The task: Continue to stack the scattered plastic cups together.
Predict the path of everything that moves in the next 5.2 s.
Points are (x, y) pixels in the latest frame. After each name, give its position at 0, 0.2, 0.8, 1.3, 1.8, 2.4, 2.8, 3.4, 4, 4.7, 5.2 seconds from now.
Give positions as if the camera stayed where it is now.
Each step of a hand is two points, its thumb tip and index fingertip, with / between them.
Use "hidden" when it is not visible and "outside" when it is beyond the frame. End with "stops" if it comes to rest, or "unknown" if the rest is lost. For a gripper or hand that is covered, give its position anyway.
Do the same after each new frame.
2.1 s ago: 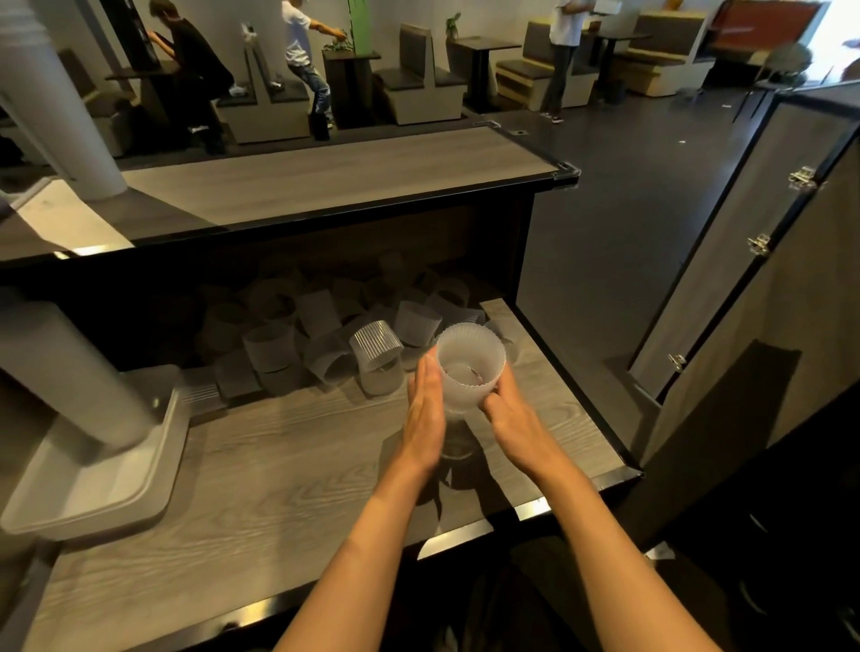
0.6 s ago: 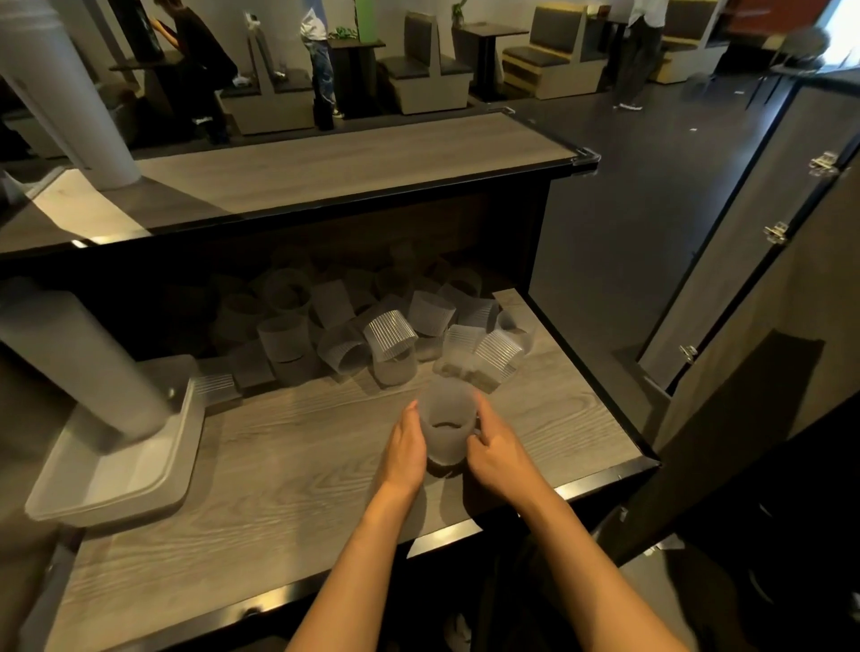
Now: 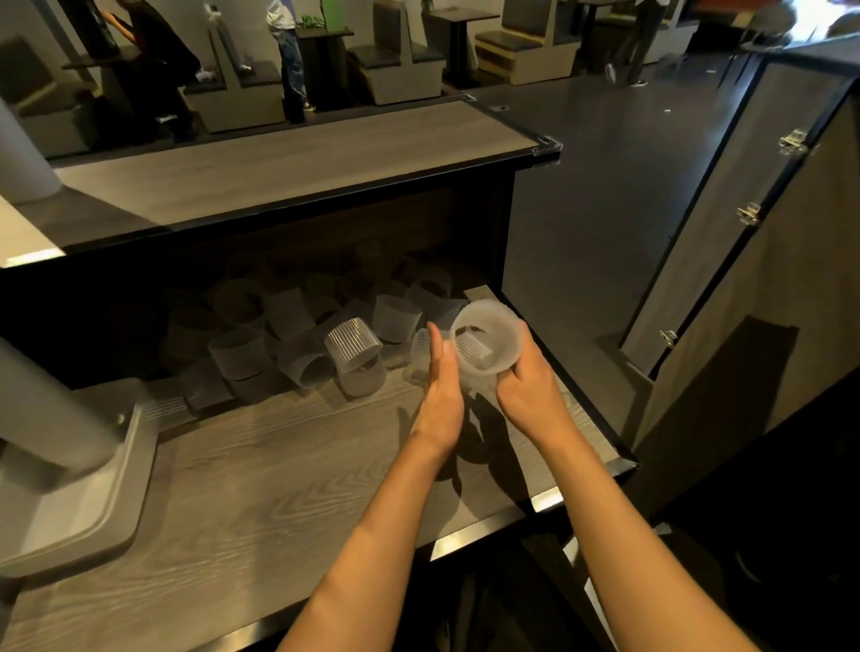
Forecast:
stack of frosted plastic cups: (485, 341) (471, 330) (471, 334) (463, 353) (448, 403) (457, 411) (463, 412) (468, 345) (455, 335) (427, 335) (414, 361)
left hand: (453, 339)/(433, 321) (443, 328)/(452, 330) (440, 329)/(441, 331) (436, 348)/(449, 340) (406, 399)/(420, 386) (420, 406)/(430, 394) (434, 408)/(446, 397) (430, 339)/(442, 318) (427, 331)/(430, 312) (396, 336)/(399, 313) (384, 368)/(407, 358)
right hand: (469, 358)/(489, 315) (465, 347)/(477, 305) (469, 345)/(470, 306) (458, 372)/(464, 331) (445, 421)/(452, 373) (462, 443)/(467, 388) (472, 443)/(472, 389) (471, 362)/(474, 322) (436, 352)/(452, 319) (412, 362)/(429, 315) (408, 391)/(419, 331)

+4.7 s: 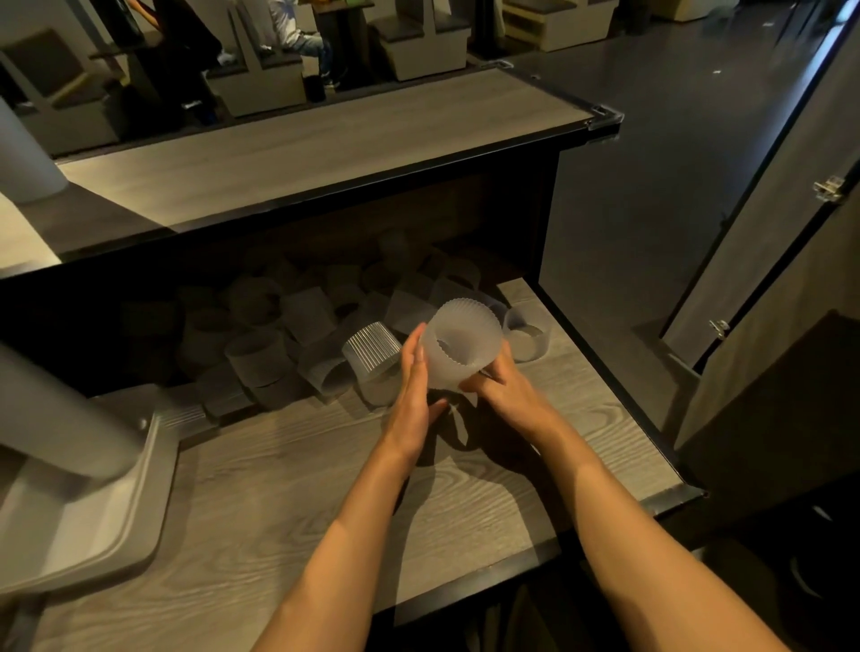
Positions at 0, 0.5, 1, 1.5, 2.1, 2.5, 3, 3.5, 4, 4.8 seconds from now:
stack of frosted plastic cups: (461, 344) (447, 376) (431, 448) (415, 402) (394, 380) (375, 365) (380, 399) (371, 411) (368, 364) (363, 428)
left hand: (426, 347)/(428, 319) (413, 386)/(438, 370) (392, 437)/(411, 433) (392, 428)/(384, 391) (373, 401)/(345, 351) (368, 381)/(332, 337) (368, 429)/(358, 388) (368, 435)/(357, 397) (366, 383)/(356, 346) (380, 461)/(354, 409)
right hand: (445, 376)/(463, 321) (441, 413)/(453, 343) (440, 489)/(437, 419) (412, 418)/(409, 378) (383, 386)/(391, 336) (364, 375)/(370, 322) (382, 419)/(373, 381) (374, 435)/(373, 384) (376, 387)/(375, 337) (377, 467)/(369, 397)

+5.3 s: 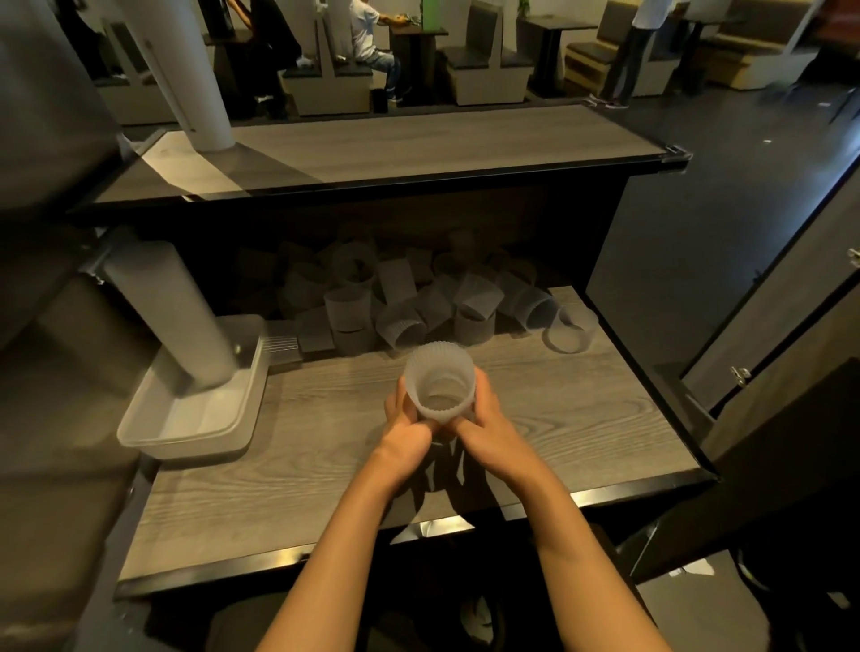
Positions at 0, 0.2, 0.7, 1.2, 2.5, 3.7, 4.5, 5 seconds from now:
stack of frosted plastic cups: (439, 384) (442, 391) (454, 402) (459, 396) (455, 395) (460, 389) (548, 381) (598, 298)
left hand: (453, 415)/(425, 376) (439, 430)/(425, 386) (450, 445)/(436, 381) (465, 432)/(449, 375) (450, 436)/(450, 381) (462, 418)/(445, 386) (519, 403)/(524, 359) (587, 324)/(576, 286)
right hand: (431, 411)/(450, 353) (435, 423)/(454, 367) (448, 438)/(467, 378) (448, 429)/(472, 375) (462, 436)/(464, 377) (474, 424)/(482, 366) (533, 423)/(555, 371) (598, 312)/(603, 294)

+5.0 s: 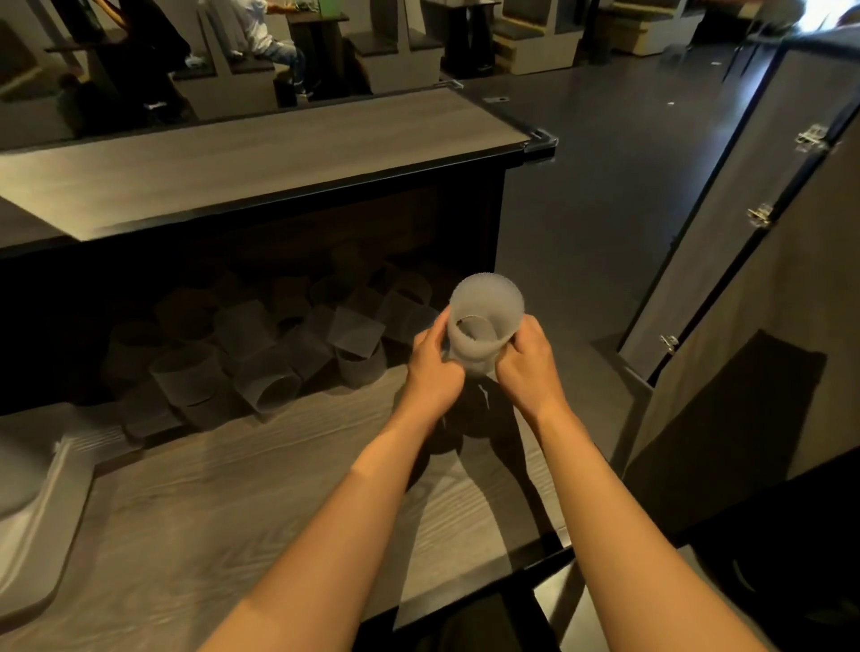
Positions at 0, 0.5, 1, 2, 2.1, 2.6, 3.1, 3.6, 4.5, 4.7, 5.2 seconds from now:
stack of frosted plastic cups: (482, 320) (463, 330) (426, 390) (349, 422) (344, 423) (353, 416) (350, 444) (363, 455) (379, 463) (418, 444) (460, 381)
left hand: (473, 353)/(458, 308) (472, 387)/(446, 326) (419, 439)/(396, 366) (365, 493)/(341, 412) (365, 473)/(344, 411) (356, 484)/(337, 402) (361, 516)/(347, 451) (358, 530)/(347, 455) (361, 503)/(367, 439) (396, 466)/(402, 415) (459, 382)/(422, 329)
right hand: (483, 338)/(489, 314) (489, 321)/(471, 321) (450, 384)/(438, 373) (391, 413)/(392, 407) (386, 406)/(389, 399) (380, 415)/(389, 389) (389, 427)/(380, 419) (404, 436)/(394, 441) (425, 479)/(404, 440) (423, 466)/(421, 440) (445, 380)/(465, 344)

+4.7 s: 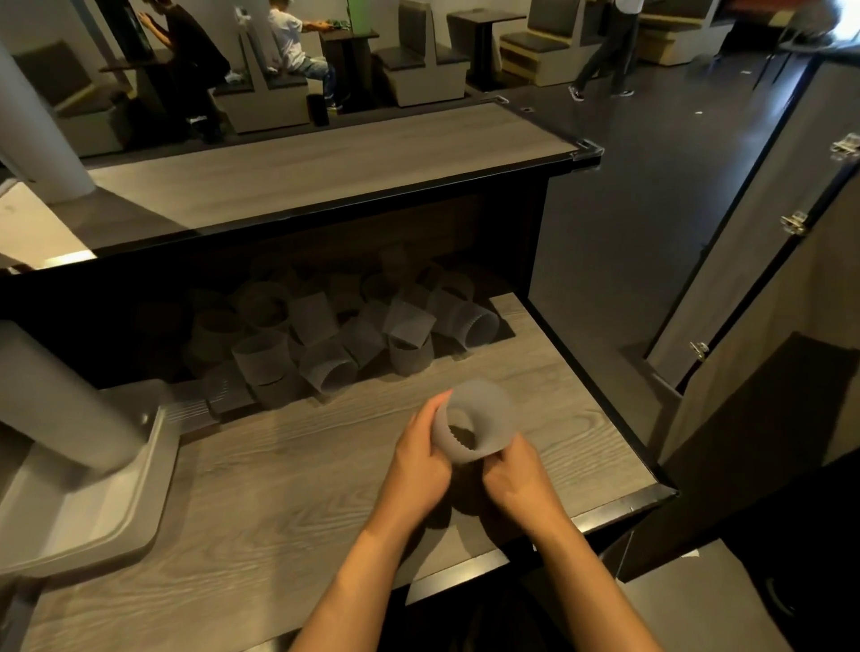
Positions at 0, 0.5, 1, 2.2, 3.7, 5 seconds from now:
stack of frosted plastic cups: (472, 422) (508, 368) (496, 347) (507, 348) (474, 276) (426, 277)
left hand: (452, 441)/(459, 394) (506, 370)/(476, 319) (494, 358)/(458, 311) (493, 361)/(470, 311) (444, 314)/(435, 258) (418, 295)/(407, 270)
right hand: (476, 442)/(473, 420) (493, 368)/(512, 335) (479, 350)/(511, 308) (493, 355)/(512, 332) (480, 279)/(484, 269) (447, 266)/(435, 256)

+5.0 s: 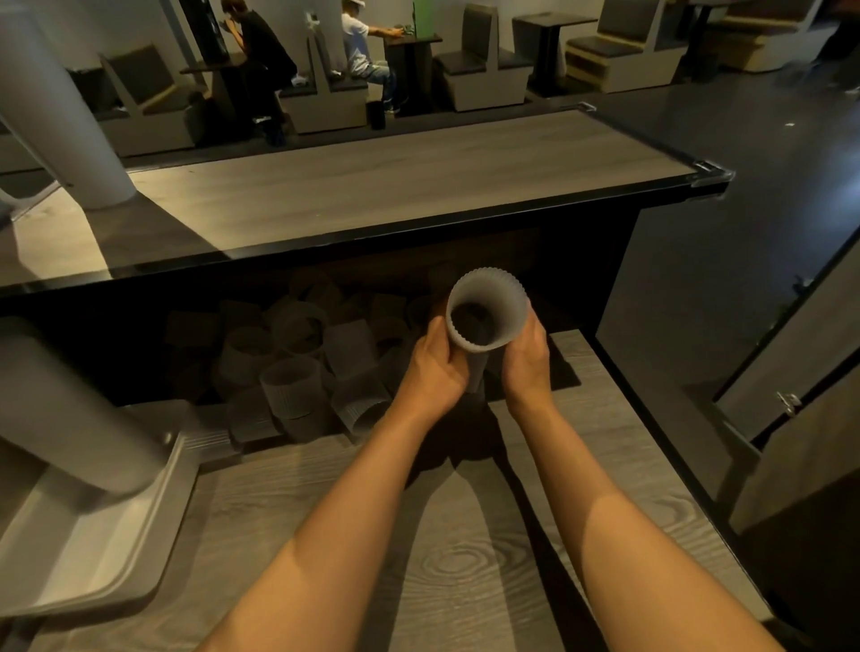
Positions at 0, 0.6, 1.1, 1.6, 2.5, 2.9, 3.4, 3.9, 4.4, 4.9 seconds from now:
stack of frosted plastic cups: (485, 316) (478, 347) (477, 364) (472, 404) (466, 418) (451, 440) (436, 480) (436, 487) (469, 467) (468, 386)
left hand: (474, 336)/(463, 304) (442, 351)/(450, 321) (430, 373)/(444, 345) (427, 406)/(435, 384) (423, 419)/(437, 396) (397, 441)/(414, 412) (385, 467)/(409, 458) (389, 470)/(408, 463) (422, 449)/(449, 441) (434, 365)/(456, 371)
right hand: (513, 306)/(500, 294) (517, 325)/(503, 319) (513, 354)/(483, 352) (508, 395)/(483, 389) (493, 403)/(471, 385) (485, 417)/(465, 422) (473, 459)/(451, 437) (468, 458)/(442, 470) (504, 464)/(481, 463) (498, 377)/(476, 370)

